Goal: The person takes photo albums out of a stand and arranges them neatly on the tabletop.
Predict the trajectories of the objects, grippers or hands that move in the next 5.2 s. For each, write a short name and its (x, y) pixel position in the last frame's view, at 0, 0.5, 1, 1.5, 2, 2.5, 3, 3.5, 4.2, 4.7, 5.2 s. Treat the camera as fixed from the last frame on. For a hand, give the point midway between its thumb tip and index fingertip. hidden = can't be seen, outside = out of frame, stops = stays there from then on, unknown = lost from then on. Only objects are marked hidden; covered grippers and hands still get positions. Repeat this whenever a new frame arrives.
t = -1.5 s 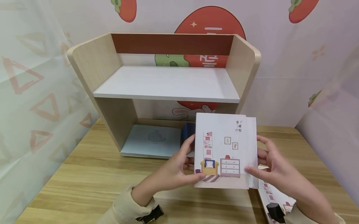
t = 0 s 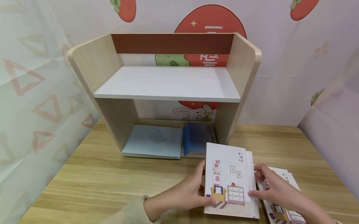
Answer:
white photo album with room illustration: (231, 179) (231, 183) (232, 187) (233, 192) stops
left hand: (215, 180) (216, 183) (218, 192) (218, 191) (213, 187) (196, 158) (190, 147) (192, 146) (191, 146) (188, 146) (183, 147)
right hand: (251, 183) (251, 187) (252, 187) (249, 187) (244, 181) (229, 165) (212, 158) (209, 156) (209, 157) (210, 154) (210, 153)

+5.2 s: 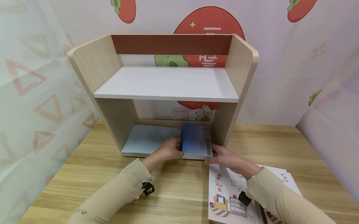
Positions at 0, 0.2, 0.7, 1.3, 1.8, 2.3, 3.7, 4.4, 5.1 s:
left hand: (182, 147) (182, 148) (182, 148) (181, 148) (181, 148) (182, 148) (180, 142) (178, 143) (176, 150)
right hand: (209, 152) (210, 152) (209, 152) (209, 150) (209, 151) (211, 150) (214, 147) (214, 147) (213, 155)

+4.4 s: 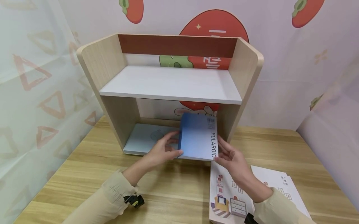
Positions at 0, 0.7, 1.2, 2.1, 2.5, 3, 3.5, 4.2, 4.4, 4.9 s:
blue Polaroid photo album: (199, 136) (196, 144) (195, 151) (189, 166) (187, 171) (186, 176) (186, 179) (186, 180) (184, 183) (185, 184)
left hand: (181, 142) (178, 150) (175, 155) (169, 166) (169, 170) (168, 174) (169, 177) (168, 178) (168, 179) (170, 182)
right hand: (216, 147) (215, 156) (214, 162) (208, 171) (206, 176) (204, 180) (204, 182) (203, 183) (204, 185) (201, 186)

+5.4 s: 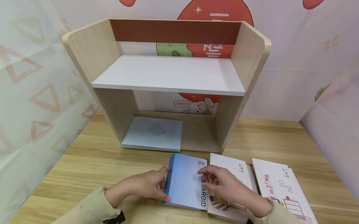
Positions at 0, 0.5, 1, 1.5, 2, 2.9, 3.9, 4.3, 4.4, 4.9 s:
pale blue whale photo album: (153, 133) (153, 133) (153, 133) (153, 133) (153, 134) (154, 137) (157, 136) (158, 131) stops
left hand: (170, 184) (161, 169) (136, 141) (129, 138) (130, 139) (126, 142) (129, 143) (130, 139) stops
right hand: (199, 182) (198, 166) (192, 149) (185, 141) (177, 142) (182, 138) (185, 136) (187, 132) stops

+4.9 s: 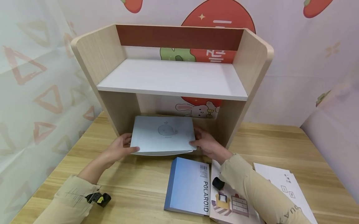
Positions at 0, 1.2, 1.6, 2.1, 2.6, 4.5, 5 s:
pale blue whale photo album: (163, 135) (164, 136) (161, 142) (156, 150) (147, 156) (128, 173) (128, 174)
left hand: (135, 141) (133, 143) (128, 149) (121, 156) (111, 164) unknown
right hand: (191, 135) (195, 138) (193, 144) (188, 153) (180, 159) (162, 175) (162, 179)

